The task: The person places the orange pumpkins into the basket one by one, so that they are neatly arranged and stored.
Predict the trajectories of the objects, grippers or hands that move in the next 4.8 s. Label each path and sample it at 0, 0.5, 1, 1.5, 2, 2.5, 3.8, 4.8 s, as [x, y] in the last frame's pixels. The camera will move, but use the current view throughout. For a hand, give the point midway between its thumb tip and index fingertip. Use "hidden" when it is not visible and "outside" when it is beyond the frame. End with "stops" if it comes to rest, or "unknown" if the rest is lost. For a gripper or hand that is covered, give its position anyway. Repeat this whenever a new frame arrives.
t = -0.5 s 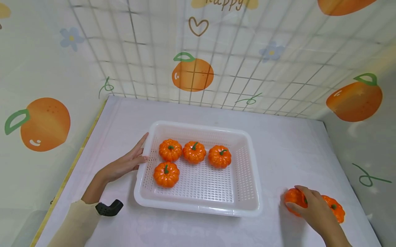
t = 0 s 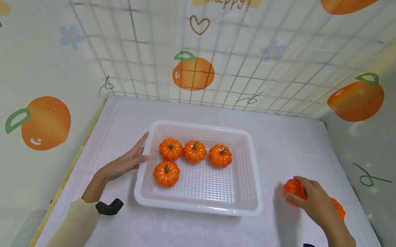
small orange pumpkin: [296, 192] [290, 176] [282, 163] [268, 151] [250, 149] [238, 147] [201, 162] [189, 175]
right hand: [298, 182] [291, 169] [284, 158] [272, 149] [254, 148] [242, 148] [207, 164] [198, 177]

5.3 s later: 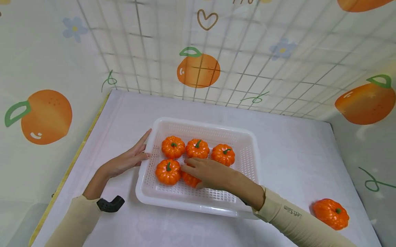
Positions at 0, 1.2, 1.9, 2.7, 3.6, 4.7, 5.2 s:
small orange pumpkin: [331, 213] [331, 213] [331, 213] [328, 213] [318, 192] [269, 153] [247, 150]
right hand: [202, 177] [261, 160] [311, 180] [332, 206] [323, 183] [274, 152] [252, 152]

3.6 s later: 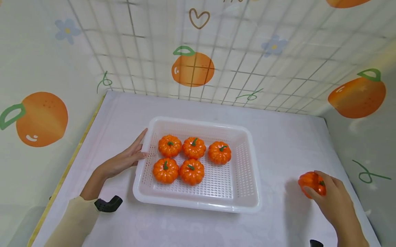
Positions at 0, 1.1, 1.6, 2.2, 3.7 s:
small orange pumpkin: [312, 185] [263, 148] [241, 145] [220, 158] [214, 175]
right hand: [318, 177] [269, 148] [247, 148] [228, 161] [223, 175]

